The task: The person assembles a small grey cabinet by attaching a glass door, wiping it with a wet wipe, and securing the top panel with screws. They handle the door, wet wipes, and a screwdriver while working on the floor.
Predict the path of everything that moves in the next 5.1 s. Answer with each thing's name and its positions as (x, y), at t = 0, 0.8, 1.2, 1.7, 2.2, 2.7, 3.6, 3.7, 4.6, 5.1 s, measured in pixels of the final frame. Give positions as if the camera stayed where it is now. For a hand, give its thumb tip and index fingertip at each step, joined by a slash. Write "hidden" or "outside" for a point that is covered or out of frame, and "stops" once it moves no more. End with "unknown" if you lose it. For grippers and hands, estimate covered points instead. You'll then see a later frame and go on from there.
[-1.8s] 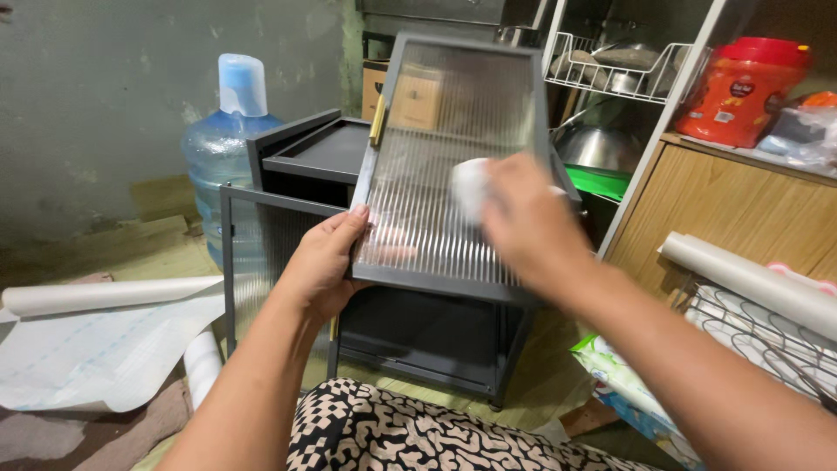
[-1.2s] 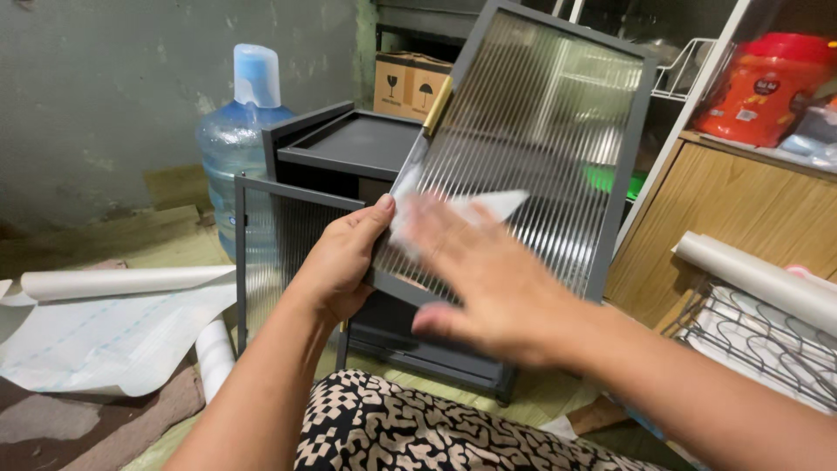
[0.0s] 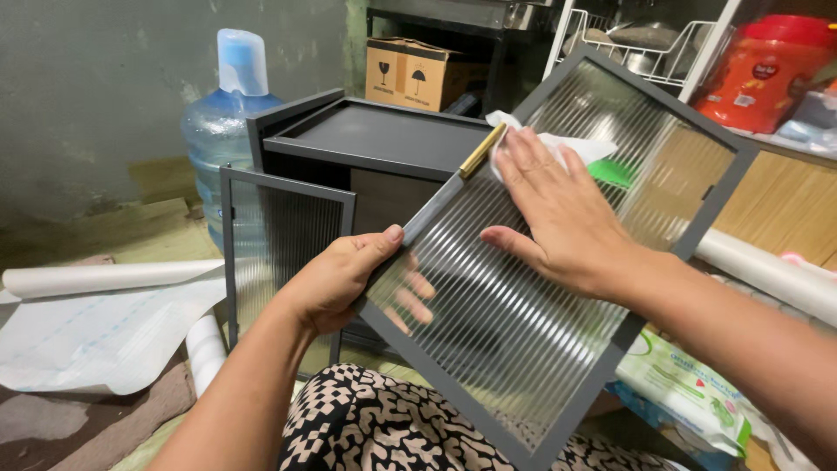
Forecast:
ribbed glass door with grey frame: (556, 255) (533, 318) (563, 265) (572, 202) (513, 184) (509, 217) (463, 165) (461, 185) (437, 113) (533, 177)
white wet wipe: (549, 148) (592, 136) (529, 209) (467, 224) (536, 133) (462, 189) (488, 191) (558, 135) (521, 200) (500, 152)
left hand: (397, 228)/(416, 266) (392, 254)/(401, 296) (394, 227)/(425, 269) (390, 198)/(433, 235) (386, 201)/(413, 233) (378, 232)/(402, 258) (331, 201)/(352, 227) (330, 203)/(352, 230) (330, 173)/(361, 196) (397, 205)/(417, 233)
right hand: (501, 219)/(516, 143) (546, 181)/(560, 133) (439, 282)/(477, 199) (396, 329)/(406, 226) (519, 219)/(535, 153) (481, 279)/(477, 198) (492, 304)/(482, 215) (533, 240)/(540, 157) (480, 313)/(499, 219) (461, 263)/(476, 171)

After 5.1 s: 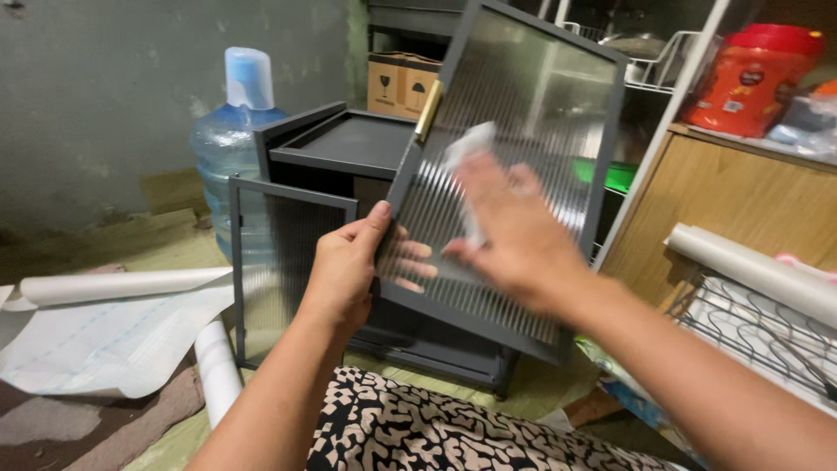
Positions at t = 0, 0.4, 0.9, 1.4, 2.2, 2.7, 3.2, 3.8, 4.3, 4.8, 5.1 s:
ribbed glass door with grey frame: (504, 177) (456, 153) (448, 244) (464, 275) (448, 183) (421, 146) (433, 136) (448, 156) (455, 165) (300, 231) (299, 241)
white wet wipe: (469, 154) (426, 213) (531, 104) (546, 133) (474, 197) (470, 207) (516, 206) (561, 198) (496, 196) (352, 266) (415, 266)
left hand: (378, 207)/(398, 234) (335, 211)/(360, 233) (306, 246)/(332, 272) (326, 259)/(350, 285) (329, 220)/(352, 243) (337, 207)/(362, 224) (346, 197)/(369, 217) (339, 209)/(365, 232) (360, 204)/(337, 206) (292, 202)/(313, 212) (225, 234)/(251, 207)
right hand: (438, 258)/(449, 173) (441, 322)/(428, 234) (494, 163)/(526, 99) (506, 176)/(535, 113) (456, 289)/(469, 202) (436, 301)/(456, 214) (474, 290)/(496, 202) (562, 187)/(558, 165) (509, 177)/(496, 168) (370, 305)/(356, 253) (416, 324)/(419, 250)

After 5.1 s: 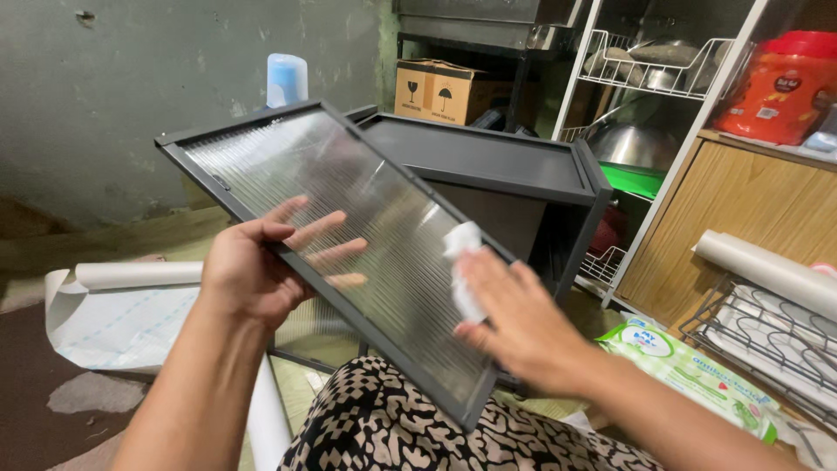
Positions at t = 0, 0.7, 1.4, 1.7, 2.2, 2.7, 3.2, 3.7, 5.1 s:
ribbed glass door with grey frame: (347, 235) (479, 310) (522, 314) (487, 312) (438, 218) (436, 195) (420, 163) (443, 205) (501, 279)
white wet wipe: (463, 262) (479, 168) (446, 165) (497, 164) (518, 239) (651, 336) (829, 467) stops
left hand: (282, 226)/(304, 201) (376, 258)/(420, 235) (422, 265)/(469, 256) (401, 261)/(446, 240) (377, 227)/(398, 188) (389, 219)/(398, 173) (403, 178)/(414, 160) (370, 223)/(365, 210) (438, 260)/(439, 250)
right hand: (458, 319)/(461, 248) (441, 241)/(465, 163) (432, 232)/(451, 153) (465, 237)/(483, 164) (554, 273)/(533, 256) (603, 278)/(612, 254) (481, 294)/(480, 248) (551, 277)/(564, 253) (555, 326)/(555, 327)

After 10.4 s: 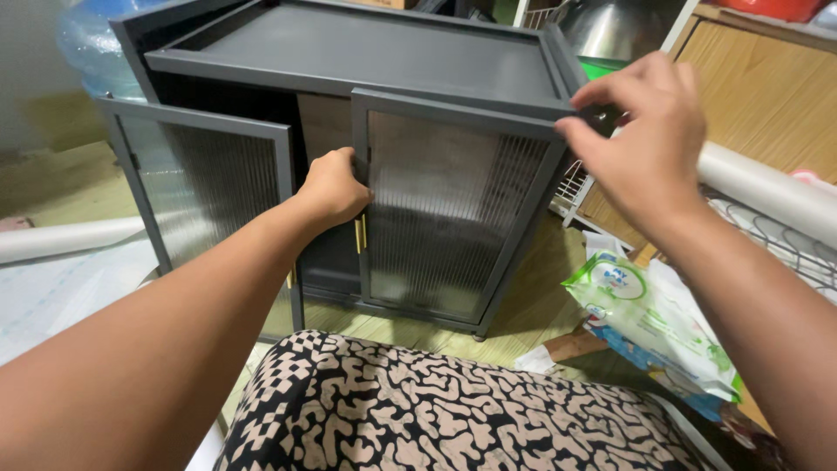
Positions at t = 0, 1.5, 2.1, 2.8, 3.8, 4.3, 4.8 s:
left hand: (368, 193)/(355, 167) (400, 62)/(400, 84) (400, 53)/(400, 78) (395, 51)/(390, 76) (401, 61)/(403, 87) (404, 58)/(407, 83) (404, 71)/(403, 90)
right hand: (568, 128)/(582, 112) (562, 149)/(579, 138) (552, 144)/(572, 133) (560, 139)/(585, 121) (553, 129)/(591, 121) (549, 127)/(554, 128) (547, 124)/(557, 126)

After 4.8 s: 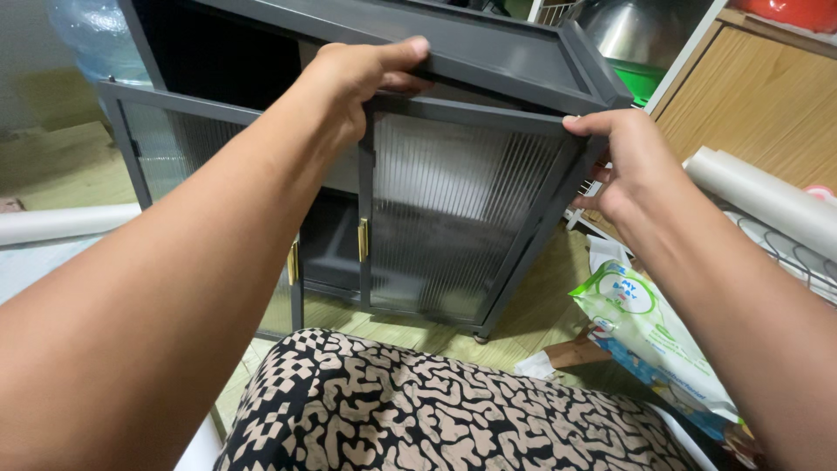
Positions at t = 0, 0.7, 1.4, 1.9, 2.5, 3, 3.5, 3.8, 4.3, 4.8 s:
ribbed glass door with grey frame: (450, 220) (446, 218) (456, 217) (465, 219) (457, 216) (486, 196) stops
white wet wipe: hidden hidden hidden hidden hidden hidden (781, 409) (768, 387) (768, 391) (786, 408)
left hand: (425, 52)/(421, 73) (407, 86)/(427, 73) (410, 80)/(426, 85) (401, 88)/(403, 81) (397, 98)/(387, 107) (430, 103)/(406, 67) (626, 129)/(610, 75) (604, 131)/(612, 86) (590, 144)/(617, 82) (575, 144)/(617, 83)
right hand: (572, 121)/(580, 124) (568, 123)/(572, 121) (562, 161)/(605, 117) (576, 169)/(605, 130) (635, 132)/(624, 122) (647, 120)/(629, 131) (799, 377)/(785, 377) (783, 405)/(788, 404) (771, 401)/(782, 400) (803, 330)/(788, 315)

